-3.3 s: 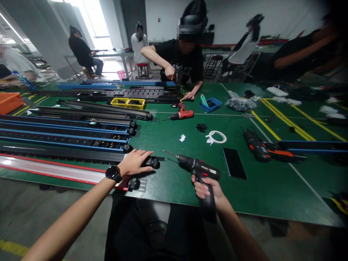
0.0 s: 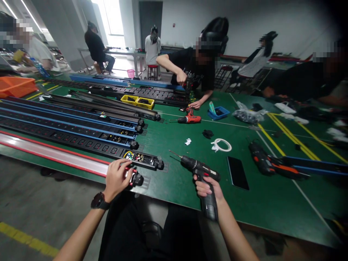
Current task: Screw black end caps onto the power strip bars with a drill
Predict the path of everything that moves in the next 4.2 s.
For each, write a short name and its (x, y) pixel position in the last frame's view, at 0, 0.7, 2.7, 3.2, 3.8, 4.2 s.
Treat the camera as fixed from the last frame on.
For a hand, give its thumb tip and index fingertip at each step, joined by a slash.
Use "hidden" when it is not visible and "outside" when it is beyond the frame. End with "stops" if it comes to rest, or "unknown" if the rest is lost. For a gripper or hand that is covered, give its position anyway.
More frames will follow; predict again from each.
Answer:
black cordless drill: (202, 174) (202, 175) (191, 223) (180, 223) (191, 207) (176, 198)
left hand: (130, 170)/(132, 163) (130, 166)/(130, 160) (171, 208)/(171, 193) (164, 217)/(163, 201) (144, 205)/(146, 195) (122, 171)/(123, 162)
right hand: (202, 179)/(198, 179) (202, 178)/(196, 179) (188, 228)/(174, 237) (180, 227)/(169, 244) (190, 222)/(184, 218) (176, 209)/(169, 208)

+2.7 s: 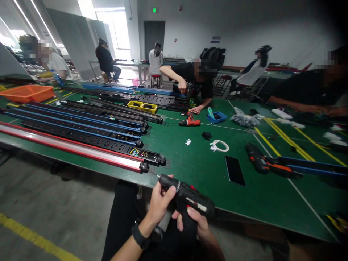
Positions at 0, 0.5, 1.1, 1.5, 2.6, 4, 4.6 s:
black cordless drill: (189, 201) (181, 202) (190, 193) (177, 188) (176, 184) (172, 185) (175, 183)
red and silver power strip bar: (68, 146) (68, 146) (68, 146) (68, 146) (68, 146) (68, 146) (81, 145)
left hand: (173, 186)/(173, 178) (167, 192)/(166, 185) (150, 188)/(151, 181) (130, 162)/(132, 155) (130, 161)/(132, 154) (129, 161)/(131, 154) (132, 161)/(130, 165)
right hand: (187, 207)/(176, 216) (181, 208)/(171, 222) (189, 204)/(184, 202) (177, 196)/(171, 196) (175, 193)/(171, 194) (171, 195)/(168, 197) (174, 193)/(170, 194)

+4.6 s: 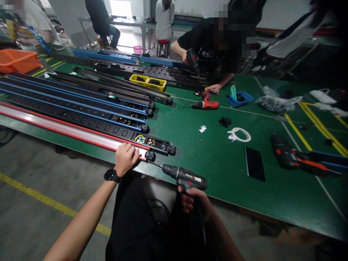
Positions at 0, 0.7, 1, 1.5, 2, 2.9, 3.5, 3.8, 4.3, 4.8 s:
black cordless drill: (188, 180) (187, 180) (188, 181) (194, 182) (196, 183) (189, 181) (190, 181) (190, 183) (191, 182) (201, 186)
red and silver power strip bar: (71, 132) (71, 132) (70, 132) (69, 132) (69, 132) (72, 130) (71, 131) (70, 130) (70, 131) (79, 133)
left hand: (137, 150)/(135, 155) (138, 151)/(134, 155) (138, 150)/(134, 155) (145, 164)/(147, 163) (146, 162)/(149, 161) (140, 161)/(141, 156) (139, 160)/(141, 157) (139, 160)/(141, 157) (140, 160)/(141, 158) (154, 168)/(158, 161)
right hand: (187, 191)/(181, 191) (184, 192)/(182, 194) (186, 192)/(183, 194) (194, 194)/(188, 194) (194, 194)/(190, 194) (187, 191)/(182, 192) (188, 191)/(182, 191) (186, 196)/(179, 195) (185, 196)/(186, 196) (201, 202)/(193, 198)

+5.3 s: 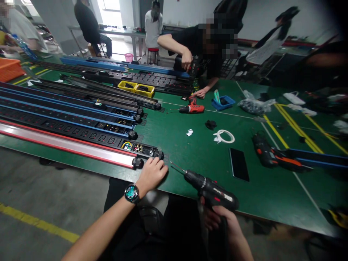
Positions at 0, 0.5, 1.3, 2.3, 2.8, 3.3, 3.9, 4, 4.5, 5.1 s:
black cordless drill: (214, 194) (219, 194) (176, 181) (174, 180) (175, 180) (175, 183) (174, 182) (174, 181) (175, 179) (193, 183)
red and silver power strip bar: (63, 145) (66, 143) (61, 146) (63, 147) (63, 146) (65, 149) (67, 148) (67, 148) (65, 145) (78, 150)
black end cap with bracket: (138, 163) (141, 165) (136, 171) (135, 172) (135, 172) (134, 175) (134, 174) (134, 174) (135, 168) hidden
left hand: (165, 169)/(165, 169) (145, 166)/(143, 162) (130, 173)/(129, 160) (134, 180)/(135, 163) (133, 180)/(136, 164) (132, 184)/(134, 165) (133, 184)/(131, 166) (133, 183)/(131, 166) (134, 180)/(133, 161) (155, 167)/(154, 158)
right hand: (214, 207)/(205, 205) (218, 207)/(211, 204) (173, 195)/(168, 195) (174, 193)/(168, 193) (176, 194)/(169, 194) (175, 201)/(169, 200) (173, 198)/(170, 200) (173, 197)/(172, 199) (175, 194)/(170, 195) (194, 198)/(186, 196)

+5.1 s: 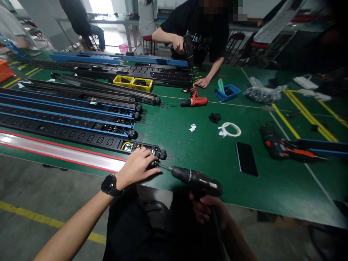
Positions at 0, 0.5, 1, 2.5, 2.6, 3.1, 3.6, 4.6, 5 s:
black cordless drill: (200, 183) (226, 187) (237, 188) hidden (241, 187) (242, 185) (243, 188) (240, 187) (212, 183)
black end cap with bracket: hidden hidden (143, 171) (181, 167) (189, 150) (196, 133) stops
left hand: (158, 169)/(157, 160) (175, 156)/(169, 157) (177, 167)/(181, 168) (185, 171)/(188, 162) (196, 156)/(194, 150) (201, 141)/(198, 136) (170, 169)/(174, 168) (190, 159)/(190, 151) (159, 163)/(160, 144)
right hand: (202, 200)/(193, 198) (225, 202)/(215, 197) (235, 200)/(224, 194) unknown

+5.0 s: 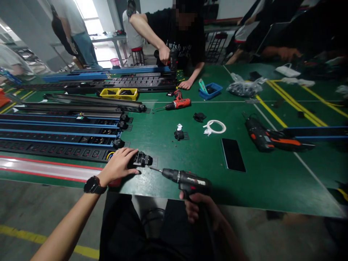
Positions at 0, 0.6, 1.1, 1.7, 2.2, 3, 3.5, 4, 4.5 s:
black cordless drill: (190, 183) (184, 190) (183, 191) (182, 189) (182, 188) (182, 188) (182, 188) (183, 187) (191, 190)
black power strip bar: (65, 151) (64, 154) (65, 153) (61, 154) (60, 156) (66, 155) (64, 155) (61, 155) (64, 155)
left hand: (139, 170)/(139, 150) (135, 174)/(138, 159) (138, 177)/(141, 158) (138, 177)/(141, 159) (137, 176)/(141, 159) (138, 177)/(142, 159) (137, 178)/(141, 159) (137, 179)/(141, 158) (144, 175)/(147, 171)
right hand: (192, 198)/(186, 196) (187, 204)/(181, 206) (186, 205)/(178, 204) stops

